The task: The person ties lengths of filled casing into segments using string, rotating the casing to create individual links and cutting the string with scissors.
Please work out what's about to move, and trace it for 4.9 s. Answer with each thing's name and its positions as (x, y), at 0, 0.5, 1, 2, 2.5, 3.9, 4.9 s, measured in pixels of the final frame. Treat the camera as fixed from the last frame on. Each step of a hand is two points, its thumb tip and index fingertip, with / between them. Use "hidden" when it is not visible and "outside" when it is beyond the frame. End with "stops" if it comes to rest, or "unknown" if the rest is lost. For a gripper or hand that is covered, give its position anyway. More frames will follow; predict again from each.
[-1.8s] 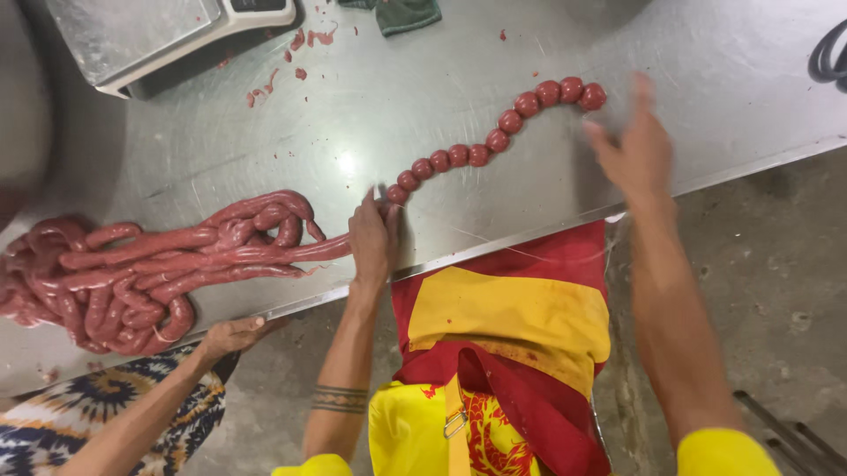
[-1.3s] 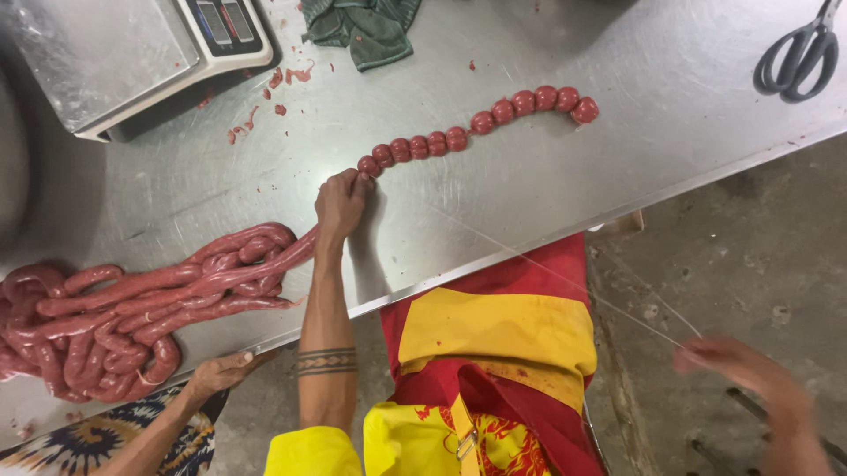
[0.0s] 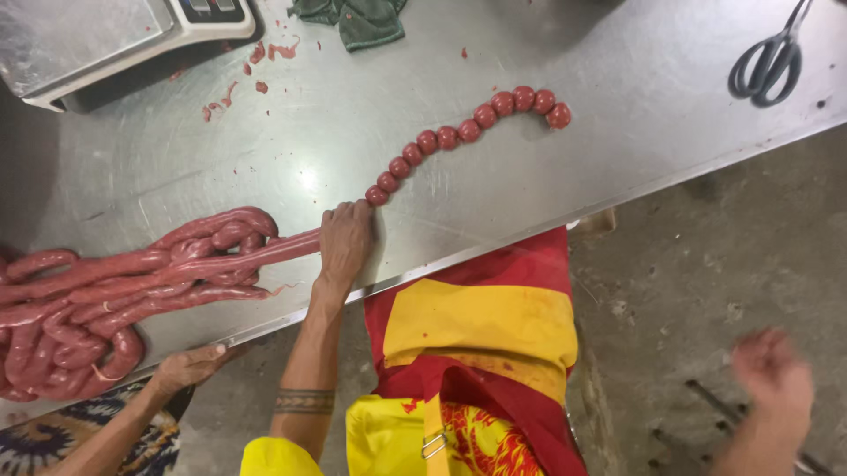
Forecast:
chain of tied sausage links: (467, 131) (465, 147) (466, 140) (468, 144) (452, 152) outside hidden
long filled sausage casing: (165, 278) (160, 288) (153, 291) (147, 301) (124, 315) (167, 351) (296, 267)
white string: hidden (503, 225) (633, 295) (551, 184) (551, 184) (551, 184) hidden
black-handled scissors: (770, 62) (770, 62) (770, 62) (691, 112) (399, 286) hidden (811, 89)
left hand: (363, 214)/(363, 212) (363, 208)/(350, 188) (356, 185)/(350, 175) (359, 242)/(357, 235) (345, 250)/(344, 252) outside (531, 87)/(542, 68)
right hand: (777, 328)/(769, 332) (386, 244)/(388, 244) (697, 380)/(704, 353) (717, 118)/(704, 116) (423, 277)/(413, 303) (489, 171)/(493, 160) (610, 169)/(613, 142)

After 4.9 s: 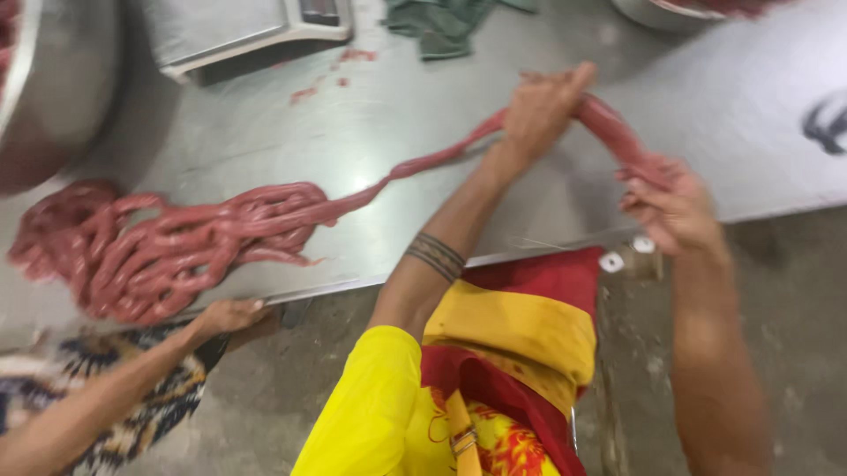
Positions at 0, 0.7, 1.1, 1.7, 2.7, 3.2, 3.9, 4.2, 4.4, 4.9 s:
long filled sausage casing: (318, 214) (352, 187) (336, 197) (332, 206) (332, 206) (358, 199) (364, 201) (360, 198) (366, 194) (351, 207)
white string: hidden (567, 228) (564, 248) (529, 274) (584, 258) hidden hidden hidden hidden hidden
left hand: (568, 96)/(580, 78) (569, 197)/(563, 194) (540, 205)/(542, 209) (497, 227)/(499, 196) (456, 219)/(432, 184) (319, 220)/(323, 181) (583, 198)/(598, 142) (633, 186)/(611, 186) (574, 171)/(569, 155) (518, 178)/(502, 173)
right hand: (638, 184)/(645, 159) (585, 254)/(571, 249) (589, 295)/(575, 290) (561, 312)/(547, 314) (657, 291)/(651, 281) (575, 183)/(588, 165) (632, 177)/(635, 173) (626, 189)/(629, 180) (648, 176)/(650, 167) (665, 189)/(664, 182)

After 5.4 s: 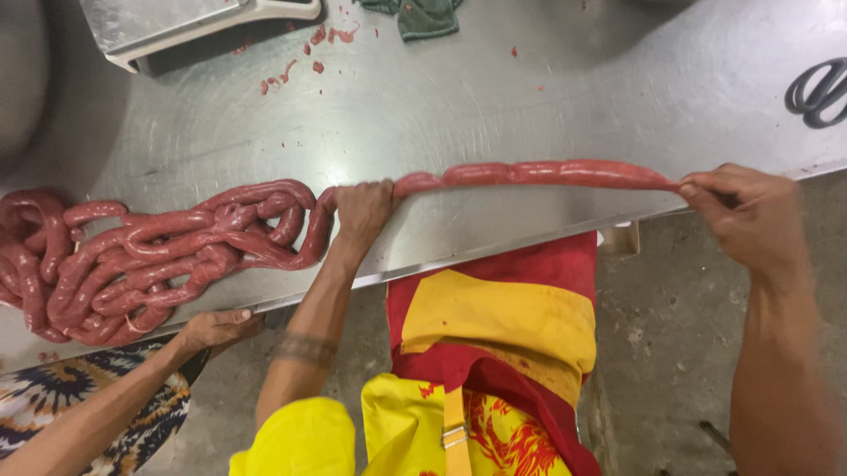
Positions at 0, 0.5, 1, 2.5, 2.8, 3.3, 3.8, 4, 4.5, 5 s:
long filled sausage casing: (322, 218) (304, 261) (321, 246) (330, 231) (329, 235) (335, 232) (328, 237) (327, 233) stops
white string: hidden (613, 193) (613, 193) (644, 169) (637, 207) (624, 271) (594, 180) (585, 151) (597, 264) (602, 323)
left hand: (406, 183)/(388, 197) (402, 267)/(372, 220) (403, 237)/(401, 217) (539, 161)/(554, 95) (539, 144)/(538, 99) (527, 140)/(555, 117) (490, 158)/(532, 124) (499, 147)/(506, 98) (503, 141)/(506, 107) (494, 165)/(523, 159)
right hand: (683, 187)/(683, 184) (575, 132)/(574, 127) (426, 192)/(416, 152) (830, 272)/outside (581, 143)/(588, 108) (732, 397)/(718, 380) (795, 244)/(823, 228) (626, 141)/(655, 109) (706, 372)/(697, 362) (740, 389)/(732, 376)

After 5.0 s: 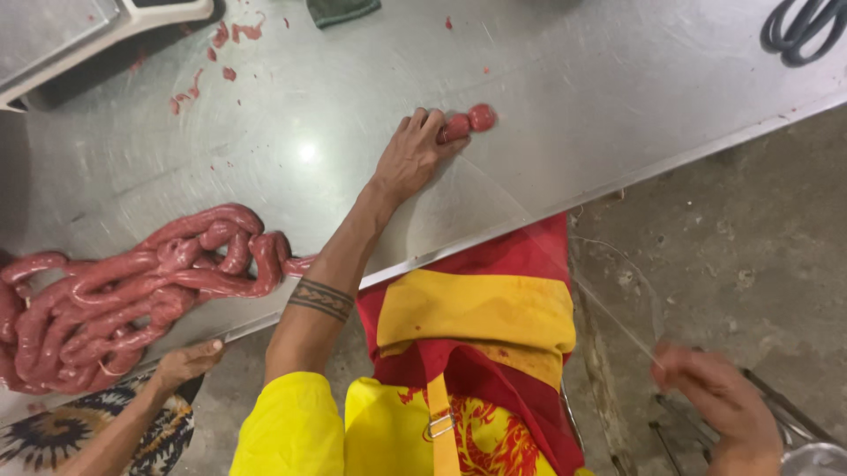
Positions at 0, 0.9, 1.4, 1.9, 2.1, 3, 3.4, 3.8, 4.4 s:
long filled sausage casing: (269, 258) (274, 258) (270, 251) (268, 259) (271, 264) (273, 269) (266, 261) (278, 259) (284, 279)
white string: (582, 284) (607, 148) (561, 255) (532, 155) (411, 186) (519, 175) (502, 256) (519, 252) (520, 245)
left hand: (441, 150)/(471, 139) (430, 154)/(412, 103) (421, 150)/(426, 121) (410, 175)/(384, 126) (408, 173)/(393, 146) (400, 204)/(367, 157) (392, 185)/(379, 170) (409, 217)/(422, 205) (391, 202)/(375, 190)
right hand: (719, 338)/(710, 326) (510, 116)/(518, 89) (703, 353)/(694, 338) (550, 116)/(582, 76) (442, 245)/(437, 203) (544, 131)/(570, 94) (601, 355)/(588, 322) (666, 332)/(669, 312) (531, 122)/(546, 77)

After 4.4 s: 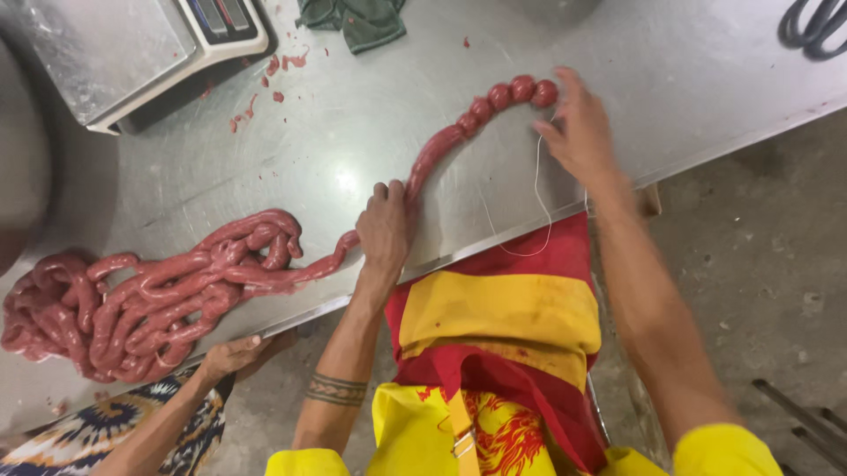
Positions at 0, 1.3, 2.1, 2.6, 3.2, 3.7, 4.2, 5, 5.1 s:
long filled sausage casing: (311, 271) (320, 251) (324, 258) (321, 261) (316, 256) (318, 252) (317, 257) (322, 255) (325, 253)
white string: (536, 249) (566, 181) (580, 168) (527, 211) (528, 210) (609, 238) (481, 209) (561, 188) (528, 182)
left hand: (413, 206)/(398, 194) (454, 141)/(438, 118) (465, 164)/(457, 147) (451, 160)/(449, 155) (450, 160)/(454, 132) (460, 173)/(465, 132) (460, 162)/(441, 132) (458, 147)/(446, 139) (432, 130)/(444, 139)
right hand: (547, 131)/(560, 88) (481, 225)/(469, 176) (791, 183)/(799, 162) (588, 280)/(584, 253) (617, 235)/(621, 212) outside (527, 278)/(525, 229) (660, 164)/(697, 127) (562, 139)/(583, 106)

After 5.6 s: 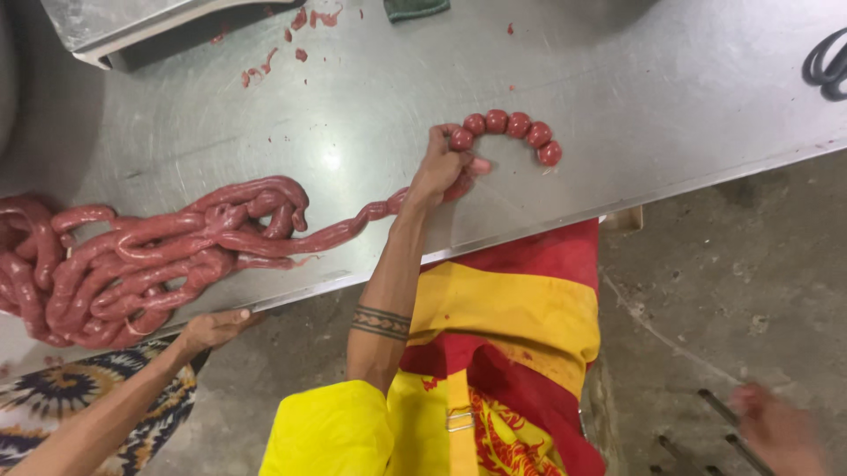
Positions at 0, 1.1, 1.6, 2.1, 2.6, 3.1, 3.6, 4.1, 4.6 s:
long filled sausage casing: (322, 239) (280, 237) (280, 237) (280, 237) (280, 237) (326, 225) (358, 191) (344, 198) (341, 193)
white string: (648, 328) (549, 195) stops
right hand: (709, 396)/(714, 358) (699, 221)/(699, 227) unknown

